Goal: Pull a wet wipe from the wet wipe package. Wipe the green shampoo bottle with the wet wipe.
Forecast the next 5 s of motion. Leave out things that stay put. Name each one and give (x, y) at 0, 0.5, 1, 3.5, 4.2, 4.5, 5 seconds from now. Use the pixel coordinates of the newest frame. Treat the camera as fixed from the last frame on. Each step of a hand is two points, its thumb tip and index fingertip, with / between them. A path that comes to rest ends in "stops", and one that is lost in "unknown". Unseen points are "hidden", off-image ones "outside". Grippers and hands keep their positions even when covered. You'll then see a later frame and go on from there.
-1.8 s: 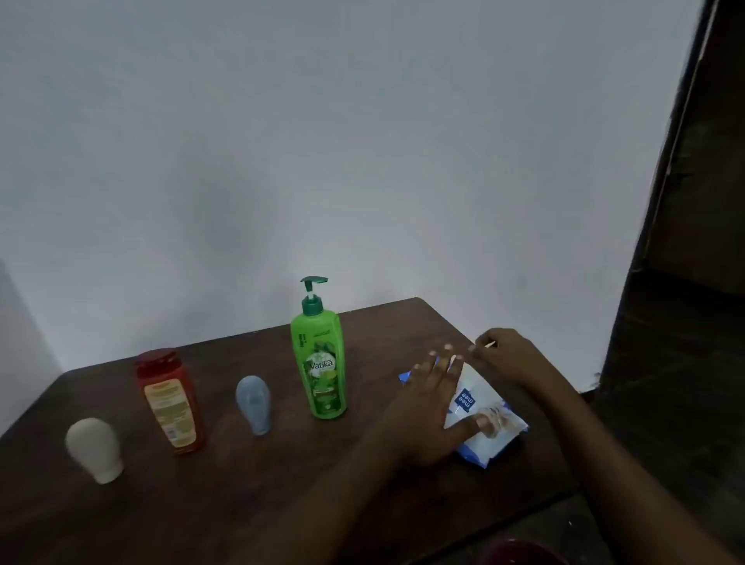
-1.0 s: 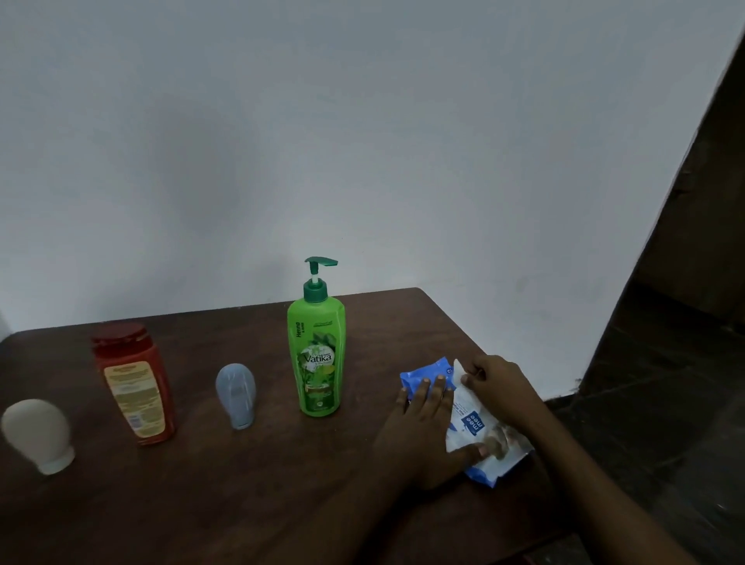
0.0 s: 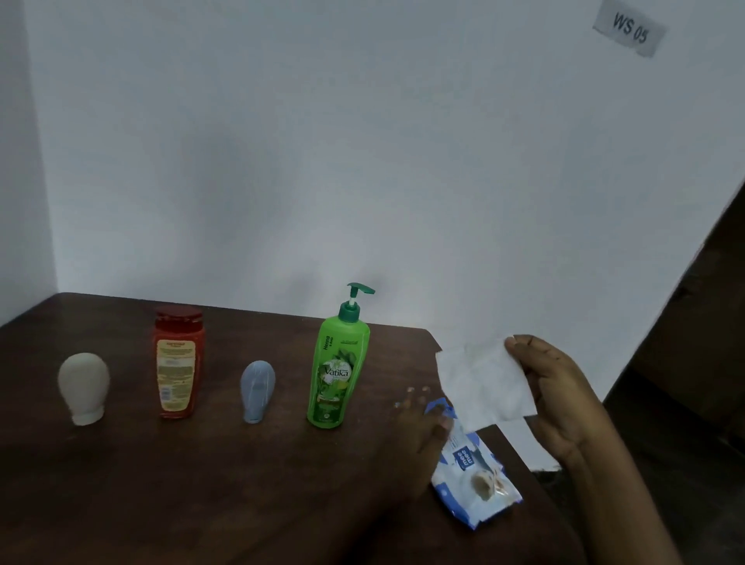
white wet wipe: (484, 383) (409, 400) (398, 404) hidden (392, 395) (335, 374) (329, 361)
green shampoo pump bottle: (338, 368) (338, 368) (338, 368) hidden (336, 418) (323, 416) (331, 414)
left hand: (451, 410)/(438, 395) (394, 377)/(397, 377) (338, 362)/(353, 337) unknown
right hand: (509, 342)/(495, 346) (443, 368)/(423, 366) (451, 382)/(452, 381) unknown

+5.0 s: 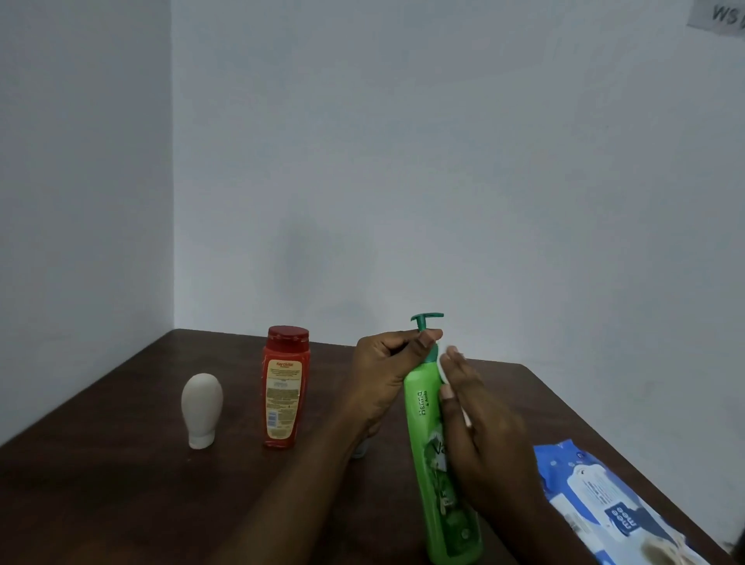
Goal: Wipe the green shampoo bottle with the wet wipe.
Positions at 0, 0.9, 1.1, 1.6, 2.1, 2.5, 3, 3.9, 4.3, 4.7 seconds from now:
white wet wipe: (449, 379) (408, 391) (442, 375) (414, 370) (403, 391) (440, 364) (435, 361) (444, 374) (436, 365) (433, 375)
green shampoo pump bottle: (438, 452) (423, 444) (426, 443) (416, 438) (429, 443) (429, 443) (424, 442) (426, 446) (437, 447) (441, 447)
left hand: (434, 334)/(442, 332) (413, 327)/(424, 331) (414, 327)/(423, 329) (403, 319)/(414, 328) (426, 325)/(434, 334) (421, 329)/(430, 331) (418, 327)/(431, 333) (417, 322)/(436, 336) (429, 320)/(452, 337) (439, 327)/(453, 339)
right hand: (446, 394)/(442, 352) (422, 445)/(402, 406) (453, 399)/(441, 361) (431, 411)/(414, 374) (407, 452)/(389, 411) (448, 402)/(439, 360) (448, 402)/(436, 364) (452, 402)/(442, 361) (455, 400)/(441, 362) (447, 413)/(433, 376)

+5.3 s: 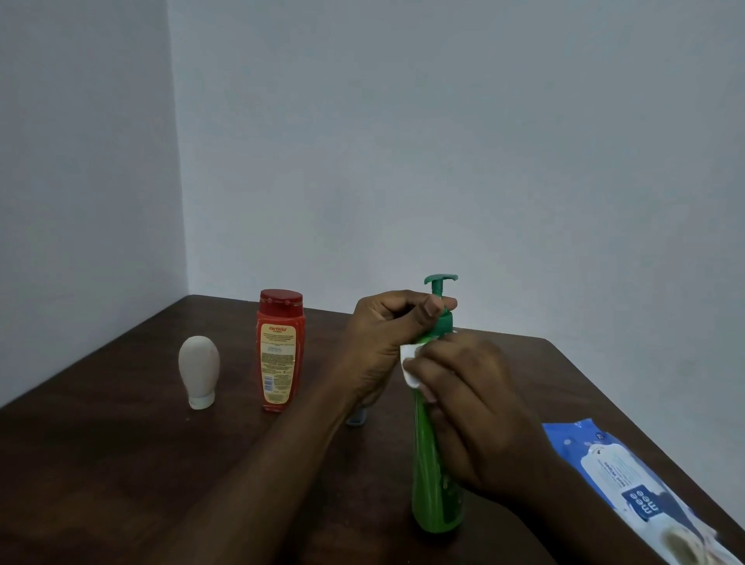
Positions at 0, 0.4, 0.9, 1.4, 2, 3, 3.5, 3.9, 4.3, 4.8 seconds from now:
white wet wipe: (412, 362) (447, 347) (461, 339) (459, 369) (481, 530) (467, 410) (424, 476) (411, 351) (396, 429) (408, 472)
left hand: (443, 300)/(454, 309) (452, 297)/(451, 306) (437, 298)/(454, 302) (437, 307)/(443, 304) (432, 309)/(431, 307) (434, 309)/(418, 312) (430, 308)/(415, 315) (434, 310)/(416, 318) (436, 312)/(420, 317) (430, 309)/(421, 311)
right hand: (433, 382)/(418, 352) (466, 371)/(449, 341) (483, 360)/(461, 330) (480, 398)/(456, 363) (479, 485)/(459, 503) (475, 381)/(448, 376) (452, 539)/(414, 513) (448, 400)/(409, 366) (435, 485)/(406, 465) (446, 526)/(410, 500)

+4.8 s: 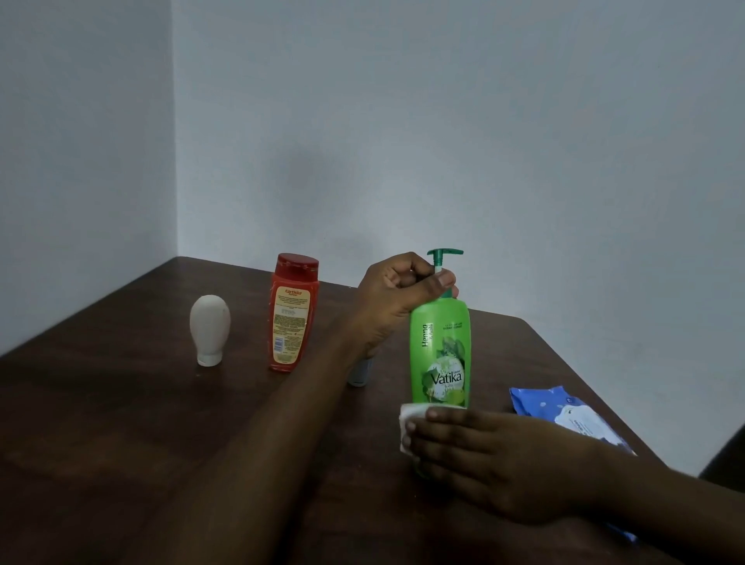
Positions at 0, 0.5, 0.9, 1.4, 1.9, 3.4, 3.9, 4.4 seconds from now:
white wet wipe: (417, 422) (422, 371) (452, 301) (445, 387) (458, 329) (459, 309) (518, 462) (474, 343)
green shampoo pump bottle: (440, 381) (445, 382) (445, 384) (448, 379) (462, 382) (466, 387) (475, 387) (466, 385)
left hand: (445, 280)/(436, 282) (451, 279)/(445, 284) (447, 278)/(455, 280) (434, 276)/(452, 278) (432, 284)/(448, 284) (438, 283)/(451, 284) (448, 283)/(460, 288) (435, 284)/(444, 286)
right hand: (451, 465)/(418, 445) (455, 415)/(421, 387) (487, 343)/(459, 306) (483, 429)/(444, 400) (499, 375)/(469, 332) (446, 347)/(466, 283) (494, 507)/(526, 405) (498, 369)/(459, 331)

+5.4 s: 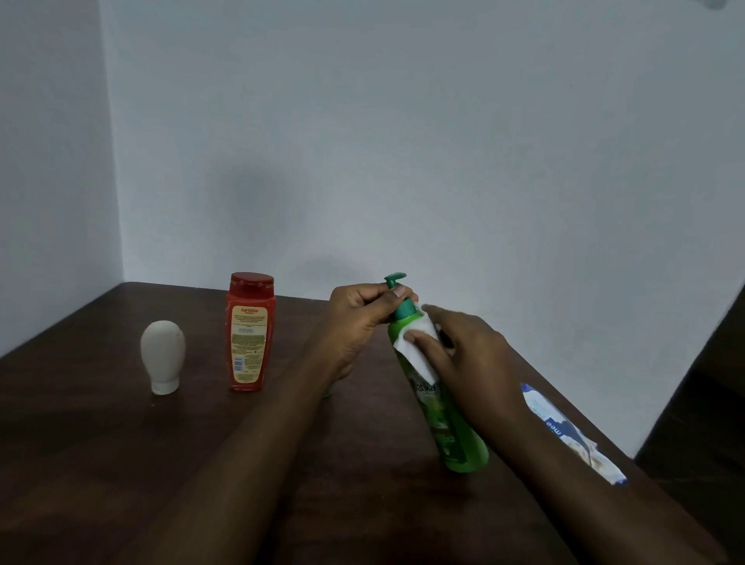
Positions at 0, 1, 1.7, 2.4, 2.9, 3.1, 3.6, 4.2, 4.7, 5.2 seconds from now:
white wet wipe: (418, 347) (466, 459) (414, 364) (408, 362) (414, 351) (425, 352) (439, 353) (443, 345) (460, 353) (454, 382)
green shampoo pump bottle: (433, 386) (427, 383) (410, 359) (398, 361) (407, 359) (422, 370) (433, 354) (438, 385) (452, 390) (446, 387)
left hand: (400, 291)/(411, 295) (392, 292)/(401, 298) (400, 292)/(406, 294) (392, 270)/(374, 304) (403, 264)/(390, 307) (415, 274)/(410, 305) (437, 308)/(431, 293) (435, 309)/(418, 270) (430, 307)/(418, 267) (420, 304)/(409, 269)
right hand: (414, 329)/(421, 322) (451, 438)/(464, 433) (390, 379)/(424, 324) (389, 383)/(422, 321) (383, 363)/(394, 308) (391, 373)/(399, 319) (402, 353)/(418, 334) (410, 351)/(446, 317) (486, 319)/(441, 330) (450, 358)/(449, 372)

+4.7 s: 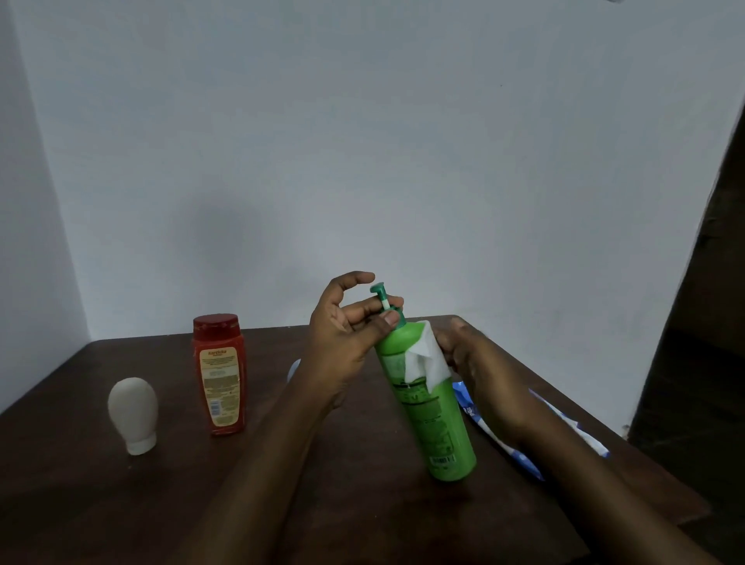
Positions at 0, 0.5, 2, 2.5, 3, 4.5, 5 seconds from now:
white wet wipe: (426, 358) (427, 387) (469, 457) (414, 364) (461, 481) (434, 438) (444, 445)
green shampoo pump bottle: (425, 395) (420, 393) (423, 393) (432, 397) (418, 399) (394, 400) (397, 403)
left hand: (392, 317)/(375, 281) (383, 317)/(368, 284) (385, 319)/(368, 290) (388, 320)/(372, 288) (396, 314)/(355, 280) (357, 330)/(368, 335) (364, 332)/(372, 334)
right hand: (445, 322)/(406, 339) (418, 365)/(422, 378) (452, 425)/(460, 437) (410, 335)/(416, 360) (454, 447)/(449, 454) (432, 465)/(435, 410) (442, 467)/(441, 412)

